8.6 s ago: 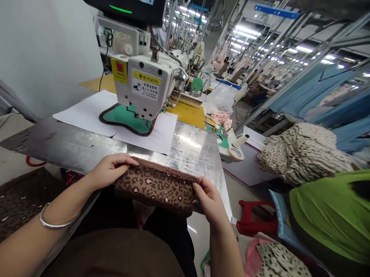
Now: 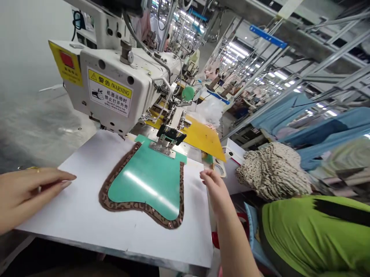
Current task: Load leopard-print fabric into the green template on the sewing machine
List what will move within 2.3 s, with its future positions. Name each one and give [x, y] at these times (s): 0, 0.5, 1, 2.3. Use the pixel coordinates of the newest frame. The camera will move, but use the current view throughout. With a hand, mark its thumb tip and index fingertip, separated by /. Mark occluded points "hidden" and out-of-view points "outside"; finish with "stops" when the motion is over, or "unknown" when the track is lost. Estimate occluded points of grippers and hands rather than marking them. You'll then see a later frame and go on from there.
brown leopard-print fabric piece: [140, 207] [141, 206] [141, 205] [128, 212]
right hand: [202, 174]/[202, 176] [180, 228]/[175, 224] [178, 229]/[173, 228] unknown

